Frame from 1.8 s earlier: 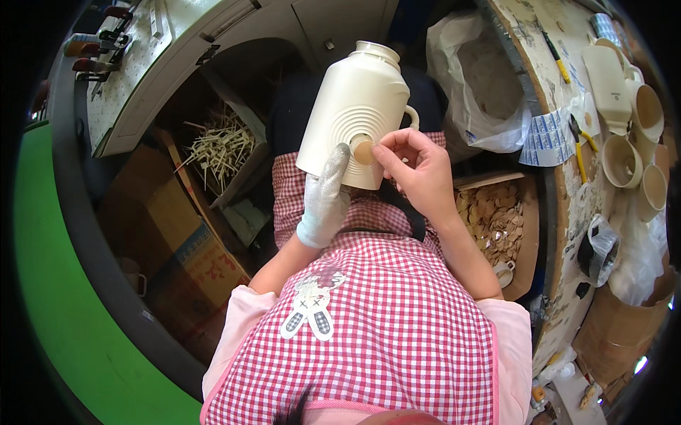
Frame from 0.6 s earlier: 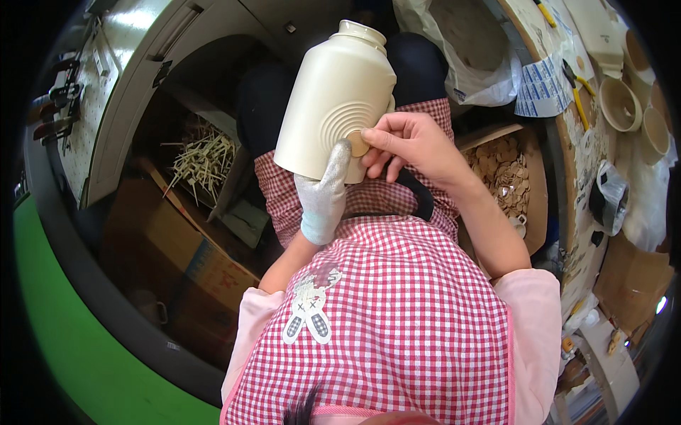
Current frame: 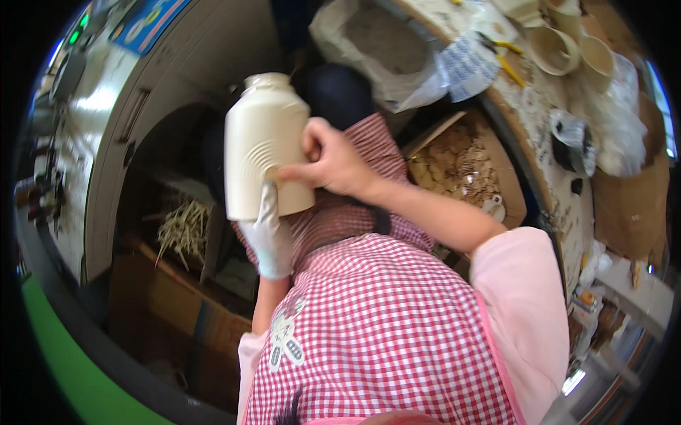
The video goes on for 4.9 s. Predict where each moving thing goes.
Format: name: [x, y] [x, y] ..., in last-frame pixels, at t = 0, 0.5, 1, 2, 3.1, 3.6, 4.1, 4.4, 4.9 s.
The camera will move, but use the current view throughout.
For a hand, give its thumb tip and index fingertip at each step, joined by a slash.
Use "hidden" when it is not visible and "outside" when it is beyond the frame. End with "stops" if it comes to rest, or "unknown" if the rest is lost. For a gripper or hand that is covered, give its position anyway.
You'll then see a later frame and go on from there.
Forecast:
cream plastic jug shell: [268, 149] [274, 126] [252, 141] [238, 164] [149, 192] hidden [37, 222] [34, 221] [31, 219]
yellow-handled knife: outside outside [224, 108] [251, 201] [81, 240] [128, 145] [195, 123] [246, 196] [252, 231]
round tan disc: [272, 174] [255, 153] [258, 135] [248, 151] [173, 236] hidden hidden hidden hidden
left hand: [271, 186]/[259, 167] [256, 160]/[254, 144] [245, 156]/[255, 137] [255, 162]/[256, 152] [130, 264]/[121, 235] unknown
right hand: [276, 176]/[308, 149] outside [302, 129]/[274, 114] [282, 165]/[252, 148] [146, 69]/[164, 80] [217, 84]/[219, 104] [259, 91]/[258, 109] [280, 114]/[273, 120] [277, 151]/[275, 157]

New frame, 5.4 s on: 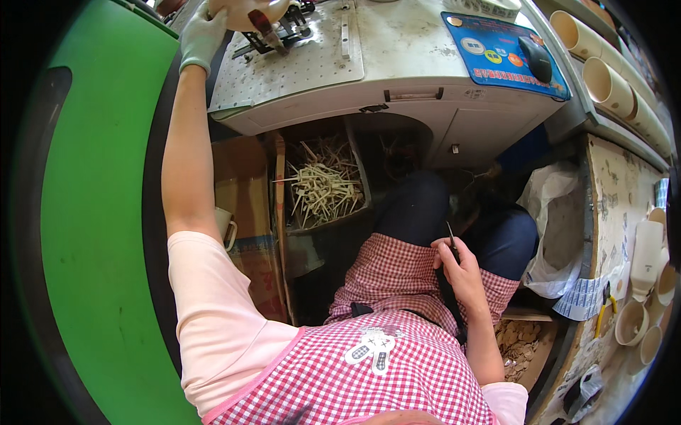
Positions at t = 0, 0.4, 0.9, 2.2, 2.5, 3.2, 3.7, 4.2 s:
cream plastic jug shell: [250, 11] [242, 16] [244, 27] outside stops
cream plastic jug shell: [222, 226] [222, 226] [222, 226] [469, 299] [481, 309] [413, 266] [388, 267] [303, 176]
yellow-handled knife: [454, 248] [446, 250] [445, 253] [543, 239] [514, 232] [458, 265] [447, 331] [592, 232]
cream plastic sprue stick: hidden hidden hidden hidden [489, 267] [439, 321] [424, 341] hidden
left hand: [223, 8]/[211, 4] [214, 15]/[209, 9] [223, 18]/[226, 8] [382, 324]/[391, 311] [465, 303]/[483, 257] [434, 305]/[442, 290] [421, 314]/[421, 309] [313, 190]/[283, 166]
right hand: [440, 245]/[434, 248] [433, 246]/[429, 249] [432, 251]/[429, 252] [536, 242]/[519, 220] [520, 254]/[510, 231] [465, 284]/[478, 277] [434, 313]/[444, 337] [572, 254]/[575, 245]

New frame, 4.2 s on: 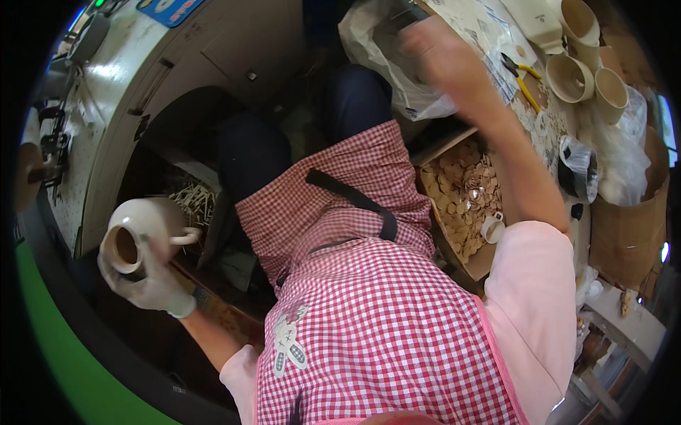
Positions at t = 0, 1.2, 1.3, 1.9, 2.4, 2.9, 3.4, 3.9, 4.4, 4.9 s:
cream plastic jug shell: [147, 231] [190, 151] [194, 159] [240, 200] [276, 117] [293, 92] [303, 100] [300, 99] [299, 101] [293, 112]
yellow-handled knife: [417, 16] [488, 29] stops
translucent white sealing ring: hidden [255, 108] [233, 183] hidden hidden hidden hidden hidden hidden hidden
left hand: [142, 241]/[111, 250] [255, 188]/[158, 126] [275, 194]/[188, 128] [297, 220]/[234, 156] [226, 192]/[258, 167] [231, 141]/[253, 124] [251, 139]/[264, 129] [251, 139]/[264, 127] [251, 140]/[265, 131] [250, 138]/[264, 136]
right hand: [413, 54]/[412, 44] [298, 126]/[259, 103] [280, 185]/[237, 184] [300, 237]/[272, 223] [345, 32]/[344, 50] outside outside unknown

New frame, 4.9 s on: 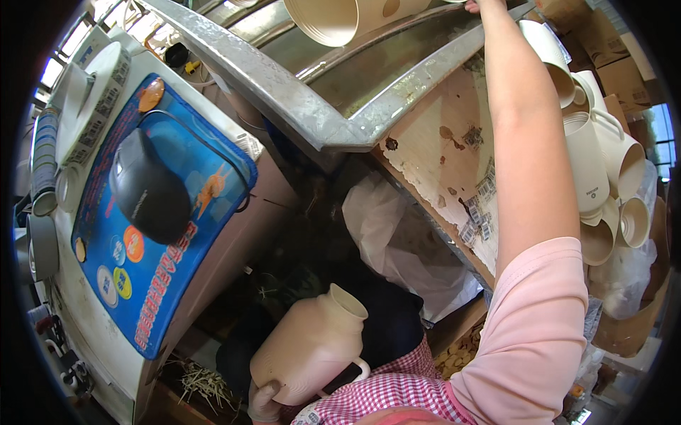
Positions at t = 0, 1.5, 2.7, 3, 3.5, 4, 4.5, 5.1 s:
cream plastic jug shell: [309, 346] [314, 364] [316, 374] [326, 385] [316, 386] [322, 359] [325, 366] [302, 389]
cream plastic jug shell: [351, 15] outside outside outside outside hidden hidden hidden
left hand: [274, 381]/[280, 350] [283, 396]/[284, 359] [298, 392]/[300, 358] [308, 399]/[312, 371] [291, 408]/[295, 376] [293, 394]/[297, 360] [300, 403]/[305, 369] [302, 424]/[281, 415]

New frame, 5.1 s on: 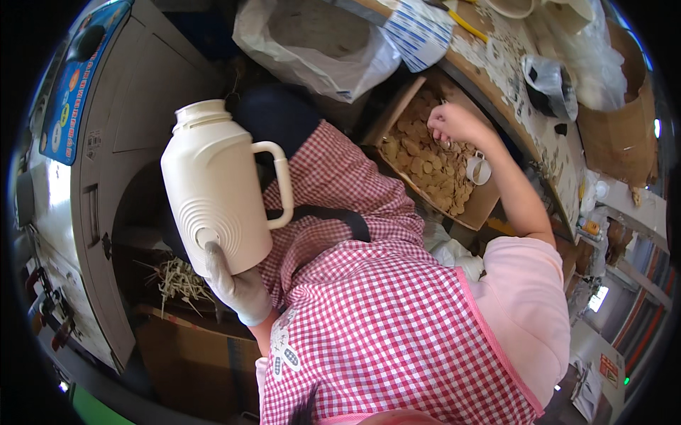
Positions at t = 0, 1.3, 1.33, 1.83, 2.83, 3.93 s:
cream plastic jug shell: [215, 191] [192, 211] [192, 212] [198, 215] [187, 234] [199, 222]
yellow-handled knife: outside outside outside outside outside [227, 209]
round tan disc: hidden [243, 221] [243, 221] [247, 220] [208, 243] [208, 206]
left hand: [233, 249]/[203, 235] [232, 238]/[226, 218] [232, 238]/[226, 218] [242, 232]/[222, 220] [217, 247]/[195, 233] [204, 234]/[207, 205]
right hand: [427, 125]/[430, 127] [242, 214]/[243, 206] [242, 214]/[244, 206] [243, 222]/[260, 205] [218, 242]/[234, 195] [252, 205]/[206, 202]

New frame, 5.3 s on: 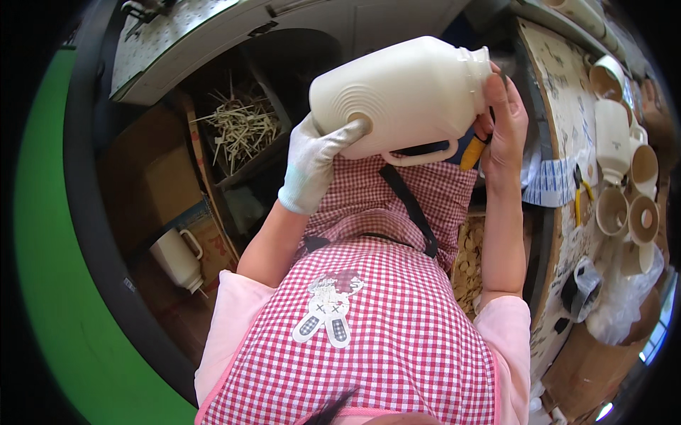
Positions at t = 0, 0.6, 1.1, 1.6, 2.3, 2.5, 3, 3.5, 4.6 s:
cream plastic jug shell: [399, 98] [65, 68] hidden hidden hidden hidden hidden hidden hidden
cream plastic jug shell: [178, 260] [178, 260] [178, 260] [182, 243] [376, 170] [373, 184] [366, 173] [312, 152] [209, 135]
yellow-handled knife: [487, 122] [565, 113] [591, 111] [477, 155] [447, 164] [424, 142] [458, 137] [399, 150] hidden
cream plastic sprue stick: [203, 293] hidden hidden [213, 278] [448, 95] [395, 108] [333, 196] [398, 206] hidden
left hand: [361, 122]/[356, 107] [118, 40]/[112, 29] unknown
right hand: [498, 82]/[484, 68] [570, 82]/[572, 77] [586, 104]/[589, 100] [477, 123]/[458, 115] [451, 127]/[429, 127] [425, 150]/[417, 129] [476, 153]/[458, 120] [403, 159]/[413, 150] [479, 127]/[473, 129]

